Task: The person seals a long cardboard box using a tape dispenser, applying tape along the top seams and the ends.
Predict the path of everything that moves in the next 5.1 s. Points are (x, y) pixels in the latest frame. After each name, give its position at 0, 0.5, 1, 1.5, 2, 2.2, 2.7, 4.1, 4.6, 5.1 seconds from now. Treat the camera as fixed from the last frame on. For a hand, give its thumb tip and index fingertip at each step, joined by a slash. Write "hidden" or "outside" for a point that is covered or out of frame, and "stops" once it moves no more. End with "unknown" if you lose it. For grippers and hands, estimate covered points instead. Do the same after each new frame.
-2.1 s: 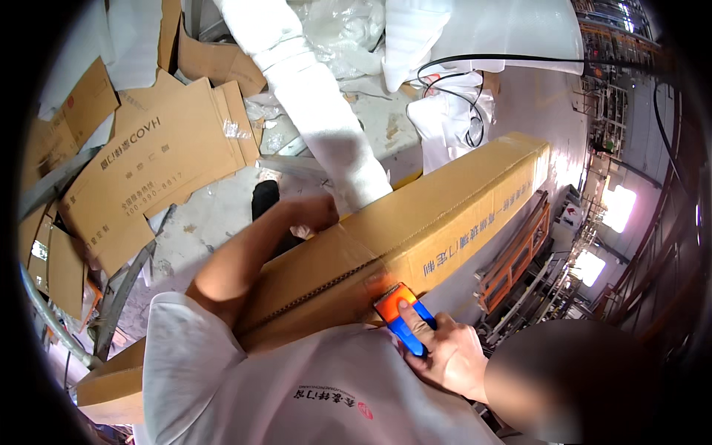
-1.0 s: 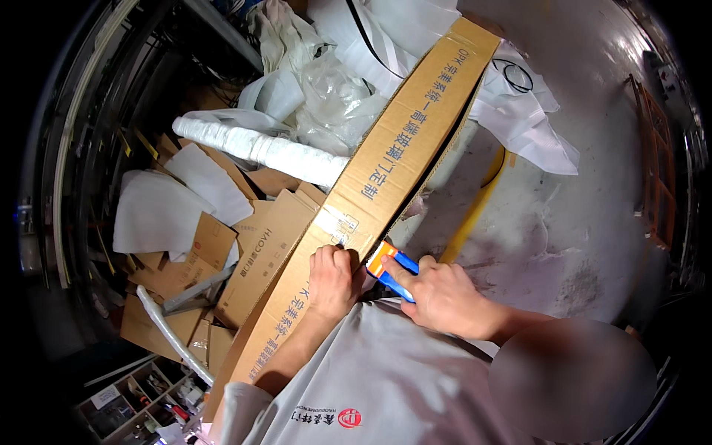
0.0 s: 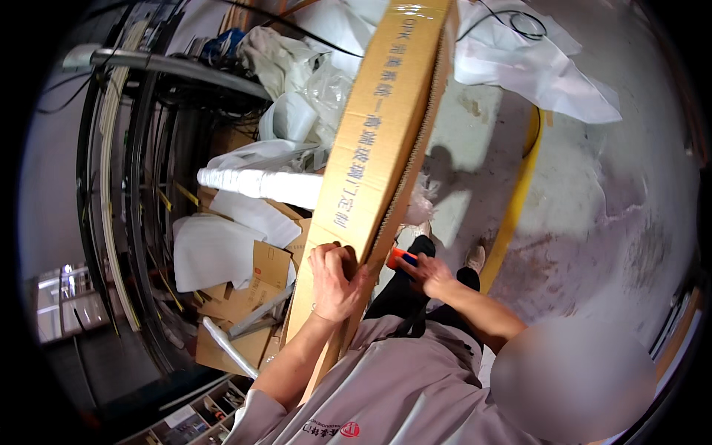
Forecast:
orange and blue tape dispenser: (403, 261) (408, 264) (415, 267) (485, 312) (482, 259) (482, 235) (487, 179) (457, 139) (468, 154) (449, 167)
left hand: (362, 272)/(346, 258) (326, 238)/(335, 245) (306, 243)/(309, 241) (472, 324)/(463, 319) (464, 240)/(448, 261) (460, 208)/(457, 239) (355, 126)/(365, 143) (375, 124)/(374, 129) (421, 179)/(385, 133) (419, 150)/(381, 119)
right hand: (413, 284)/(398, 262) (404, 297)/(410, 264) (421, 293)/(432, 258) (471, 327)/(509, 296) (476, 287)/(498, 226) (480, 267)/(490, 193) (510, 215)/(475, 163) (478, 172)/(446, 130) (498, 190)/(456, 143) (464, 188)/(440, 159)

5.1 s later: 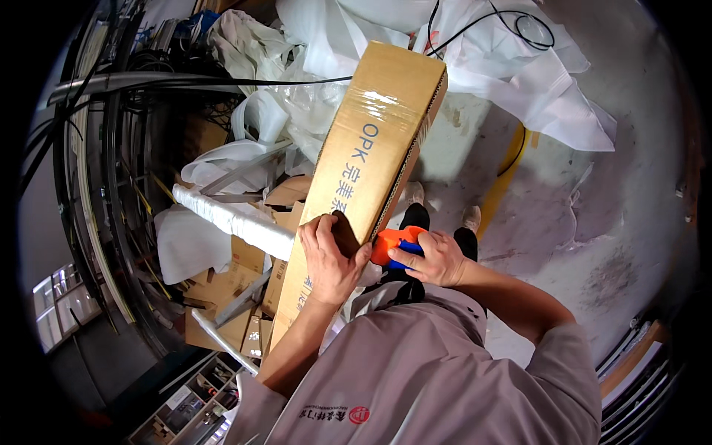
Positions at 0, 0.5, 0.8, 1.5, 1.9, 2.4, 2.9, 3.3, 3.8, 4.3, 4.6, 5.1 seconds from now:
orange and blue tape dispenser: (398, 248) (406, 231) (383, 219) (331, 191) (321, 184) (290, 215) (317, 218) (371, 247) (400, 225) (416, 242) (425, 251) (439, 266)
left hand: (369, 243)/(333, 215) (302, 191)/(308, 186) (354, 204)/(355, 199) (310, 194)/(314, 201) (301, 188)/(304, 184) (306, 236)/(314, 237) (388, 256)/(374, 249) (365, 251)/(347, 251) (368, 235)/(346, 242) (361, 229)/(343, 242) (369, 224)/(354, 232) (394, 268)/(387, 260)
right hand: (411, 262)/(388, 250) (415, 252)/(404, 221) (399, 232)/(398, 215) (332, 208)/(332, 181) (332, 209)/(328, 182) (504, 236)/(511, 222) (330, 246)/(325, 208) (399, 273)/(365, 235) (414, 243)/(393, 227) (439, 237)/(436, 229) (390, 237)/(385, 220) (437, 286)/(443, 249)

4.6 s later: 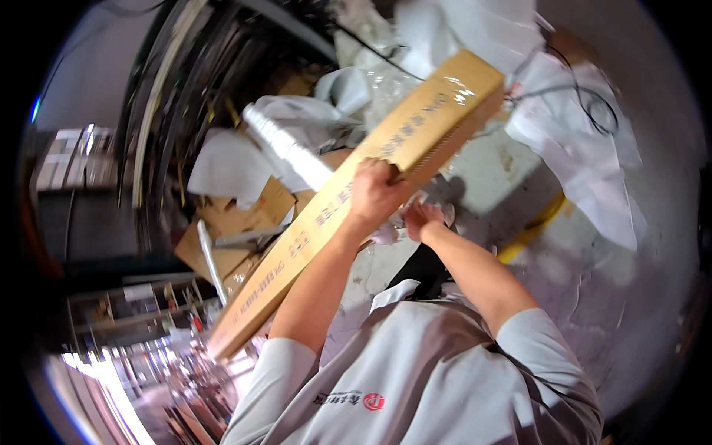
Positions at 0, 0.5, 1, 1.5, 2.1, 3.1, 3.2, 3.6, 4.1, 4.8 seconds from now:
orange and blue tape dispenser: (435, 236) (442, 255) (349, 323) (335, 336) (308, 263) (339, 306) (348, 301) (354, 274) (350, 251) (345, 225)
left hand: (401, 185)/(386, 186) (407, 221)/(404, 213) (318, 302)/(329, 308) (283, 288)/(285, 290) (343, 211)/(345, 216) (309, 248)/(310, 230) (313, 253)/(306, 229) (324, 267)/(308, 229) (296, 208)/(304, 209) (326, 210)/(331, 210)
right hand: (409, 225)/(410, 211) (434, 274)/(451, 240) (355, 337)/(343, 324) (341, 351)/(325, 335) (303, 291)/(305, 254) (334, 329)/(336, 297) (346, 325)/(344, 297) (359, 293)/(351, 272) (369, 283)/(371, 262) (365, 289)/(372, 279)

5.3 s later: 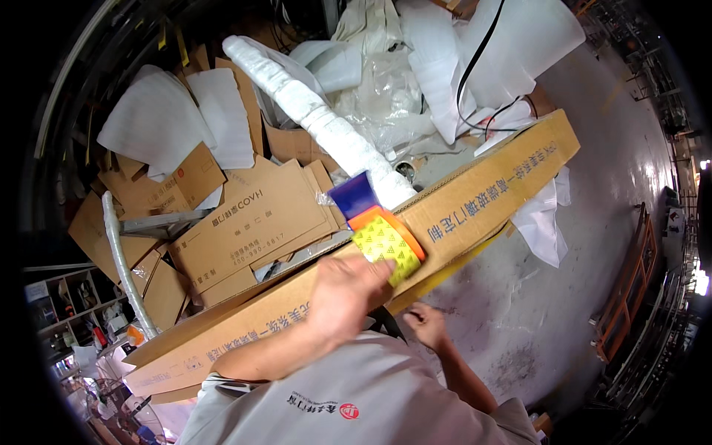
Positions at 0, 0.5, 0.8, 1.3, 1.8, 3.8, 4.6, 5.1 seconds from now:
orange and blue tape dispenser: (375, 228) (403, 267) (411, 296) (395, 283) hidden (266, 303) (249, 332) (211, 321)
left hand: (395, 267)/(397, 276) (394, 319)/(394, 306) (358, 295)/(356, 266) (384, 272)/(377, 236) (379, 262)/(374, 232) (237, 319)/(224, 307) (230, 288)/(241, 295) (217, 292)/(224, 302)
right hand: (407, 315)/(411, 306) (394, 301)/(408, 251) (412, 325)/(411, 286) (393, 303)/(394, 282) (378, 293)/(375, 281) (261, 316)/(280, 286) (248, 348)/(251, 323) (226, 351)/(191, 303)

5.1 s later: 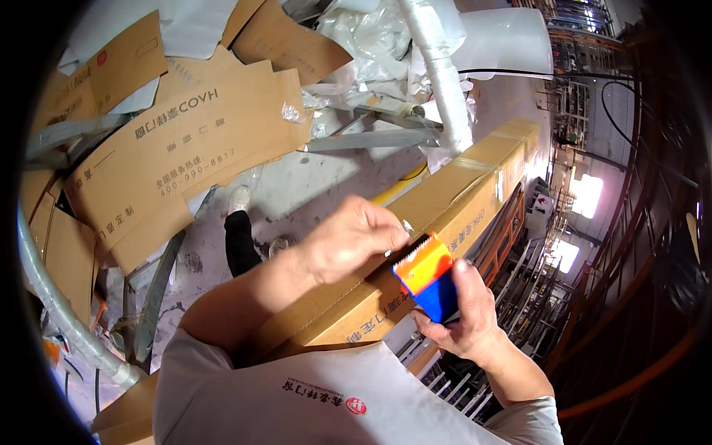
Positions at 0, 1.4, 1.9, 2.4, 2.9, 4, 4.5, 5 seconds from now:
orange and blue tape dispenser: (428, 278) (432, 305) (403, 302) (394, 320) (362, 299) (331, 282) (366, 306) (399, 345)
left hand: (409, 235)/(407, 248) (370, 275)/(351, 270) (361, 285)/(366, 273) (356, 305)/(370, 290) (339, 302)/(365, 282) (376, 337)/(396, 318) (288, 278)/(286, 260) (423, 341)/(408, 339)
right hand: (423, 311)/(458, 258) (445, 338)/(436, 294) (408, 334)/(407, 294) (388, 346)/(398, 319) (350, 323)/(370, 302) (325, 300)/(342, 278) (353, 320)/(378, 304) (382, 354)/(418, 338)

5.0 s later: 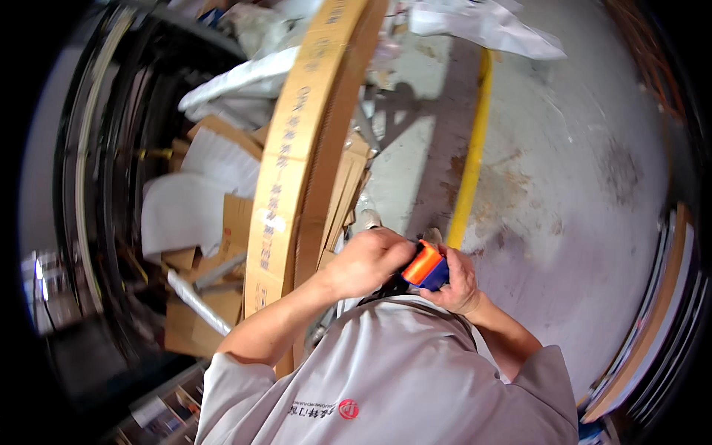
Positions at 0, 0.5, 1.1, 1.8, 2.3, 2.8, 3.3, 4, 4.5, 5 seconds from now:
orange and blue tape dispenser: (425, 267) (369, 259) (309, 240) (327, 241) (368, 239) (334, 225) (310, 214) (287, 213) (285, 218) (333, 226)
left hand: (407, 248)/(406, 255) (274, 227)/(281, 229) (311, 201)/(315, 204) (285, 194)/(300, 197) (289, 192)/(302, 198) (313, 210)/(325, 219) (272, 199)/(279, 197) (318, 237)/(330, 243) (313, 254)/(278, 240) (307, 252)/(271, 239)
right hand: (417, 288)/(444, 246) (390, 277)/(359, 249) (319, 275)/(298, 231) (336, 274)/(320, 236) (384, 258)/(361, 233) (365, 229)/(372, 217) (363, 219)/(364, 208) (347, 189)/(344, 161) (304, 239)/(278, 206) (361, 245)/(324, 227)

